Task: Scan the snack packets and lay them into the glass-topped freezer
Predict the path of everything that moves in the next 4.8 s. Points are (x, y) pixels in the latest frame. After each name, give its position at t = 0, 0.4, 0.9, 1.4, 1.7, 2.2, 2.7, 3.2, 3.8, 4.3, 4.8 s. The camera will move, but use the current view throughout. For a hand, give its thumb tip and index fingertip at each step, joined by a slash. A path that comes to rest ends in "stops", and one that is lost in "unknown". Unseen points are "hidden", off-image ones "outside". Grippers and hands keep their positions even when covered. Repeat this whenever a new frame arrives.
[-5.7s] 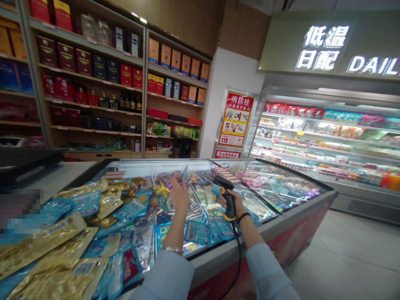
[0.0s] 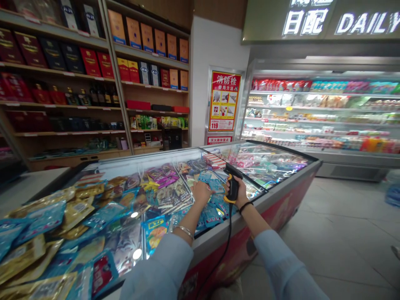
black and yellow barcode scanner: (233, 182) (233, 183) (230, 181) (184, 179) (167, 194) (169, 195) (178, 183) (235, 180) (238, 185) stops
small blue snack packet: (207, 180) (193, 174) (175, 165) (113, 165) (111, 168) (115, 168) (73, 172) outside outside stops
small blue snack packet: hidden hidden hidden hidden hidden hidden hidden hidden (180, 226) (180, 226) (178, 205)
right hand: (234, 176)/(230, 179) (233, 176)/(230, 180) (229, 174)/(226, 176) (181, 171)/(177, 176) (163, 184)/(163, 190) (164, 186)/(163, 192) (178, 175)/(174, 180) (234, 174)/(230, 176) (237, 177)/(234, 180) stops

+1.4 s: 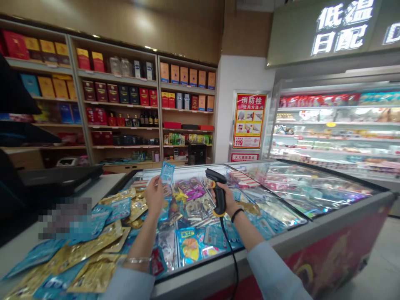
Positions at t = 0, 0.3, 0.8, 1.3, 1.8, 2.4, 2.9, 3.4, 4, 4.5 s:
black and yellow barcode scanner: (219, 191) (203, 203) (205, 205) (214, 194) (270, 199) (273, 206) (273, 204) (272, 204) (239, 189) (234, 197)
small blue snack packet: (167, 172) (165, 175) (167, 175) (147, 175) (101, 214) (92, 226) stops
small blue snack packet: hidden hidden hidden hidden hidden (215, 237) (215, 237) (212, 216) (189, 177) (178, 172)
left hand: (161, 179)/(162, 176) (159, 182)/(160, 180) (161, 184)/(163, 182) (139, 179)/(140, 176) (104, 210)/(97, 209) (157, 193)/(155, 188) (221, 225)/(212, 225) (213, 208)/(209, 207) (187, 184)/(192, 177) (177, 181)/(180, 169)
right hand: (217, 183)/(213, 187) (200, 194)/(199, 200) (202, 195)/(199, 201) (214, 187)/(210, 192) (269, 193)/(264, 194) (271, 197)/(267, 200) (273, 196)/(268, 199) (272, 195)/(268, 198) (238, 182)/(234, 185) (230, 190)/(229, 192)

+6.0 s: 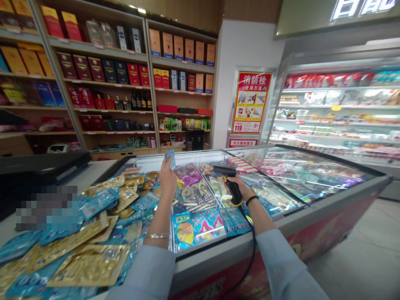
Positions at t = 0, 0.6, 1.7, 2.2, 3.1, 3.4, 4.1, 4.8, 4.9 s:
black and yellow barcode scanner: (232, 185) (241, 178) (201, 197) (194, 203) (277, 188) (272, 192) stops
small blue snack packet: (170, 161) (171, 165) (69, 212) (70, 213) (83, 214) stops
right hand: (227, 179)/(224, 180) (242, 171)/(235, 174) (200, 189)/(197, 194) (193, 194)/(188, 197) (277, 180)/(271, 184) (275, 184)/(269, 186) (269, 185)/(264, 189) stops

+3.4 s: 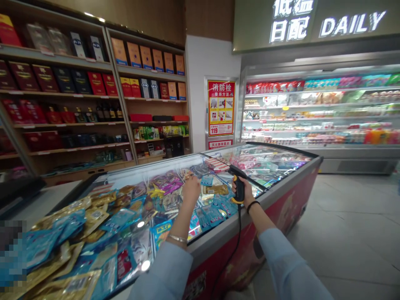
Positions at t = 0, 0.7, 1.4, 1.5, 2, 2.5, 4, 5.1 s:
black and yellow barcode scanner: (239, 184) (237, 187) (237, 187) (238, 187) (237, 187) (237, 187) (177, 194) (179, 191)
gold snack packet: (216, 190) (216, 190) (215, 191) (216, 193) (212, 192) (205, 183) (122, 179) (119, 189)
left hand: (197, 183)/(198, 180) (206, 192)/(204, 188) (208, 196)/(207, 190) (208, 198)/(206, 191) (204, 202)/(202, 193) (196, 183)/(198, 185) (107, 183)/(110, 181) (99, 192)/(105, 189)
right hand: (240, 177)/(236, 180) (235, 179)/(233, 183) (237, 180)/(235, 183) (237, 180)/(235, 183) (237, 180)/(234, 183) (236, 179)/(234, 183) (171, 188)/(172, 190) (174, 185)/(173, 189)

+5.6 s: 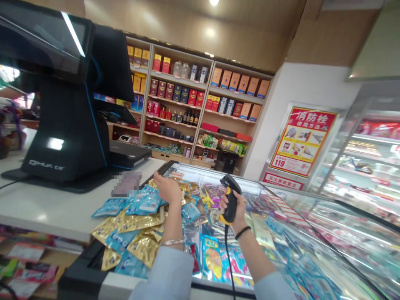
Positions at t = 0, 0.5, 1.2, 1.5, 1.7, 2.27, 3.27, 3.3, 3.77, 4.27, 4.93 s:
black and yellow barcode scanner: (231, 198) (212, 207) (260, 207) (333, 239) (353, 262) (343, 262) (342, 262) (342, 262) (343, 263) (328, 247) (287, 229)
gold snack packet: (156, 183) (159, 185) (171, 184) stops
small blue snack packet: hidden hidden hidden (319, 235) (319, 235) (319, 235) (319, 235) (319, 235) (308, 232) (308, 208) (257, 188)
left hand: (166, 179)/(159, 171) (173, 182)/(169, 174) (201, 179)/(200, 173) (242, 191)/(240, 185) (265, 208)/(266, 205) (277, 230)/(276, 223) (274, 228)/(265, 219) (273, 227)/(262, 217) (274, 232)/(263, 218) (264, 205)/(262, 199) (227, 192)/(222, 180)
right hand: (232, 192)/(227, 197) (213, 198)/(207, 203) (267, 196)/(257, 197) (337, 231)/(321, 227) (358, 251)/(340, 248) (344, 251)/(333, 250) (344, 252)/(334, 251) (344, 252)/(333, 251) (344, 251)/(333, 251) (333, 236)/(320, 235) (288, 217)/(278, 216)

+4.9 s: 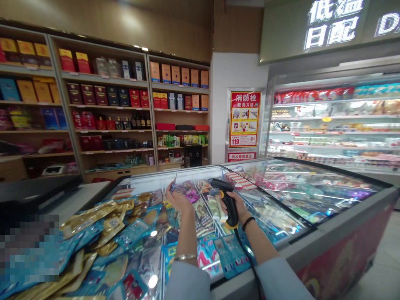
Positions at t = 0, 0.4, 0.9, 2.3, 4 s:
black and yellow barcode scanner: (229, 203) (227, 204) (226, 203) (164, 274) (191, 251)
small blue snack packet: (173, 183) (173, 181) (167, 194) hidden hidden
left hand: (173, 193)/(168, 181) (173, 193)/(170, 183) (179, 196)/(182, 188) outside unknown
right hand: (227, 192)/(221, 195) (225, 194)/(220, 197) (227, 192)/(222, 197) (158, 254)/(156, 258) (191, 229)/(185, 238)

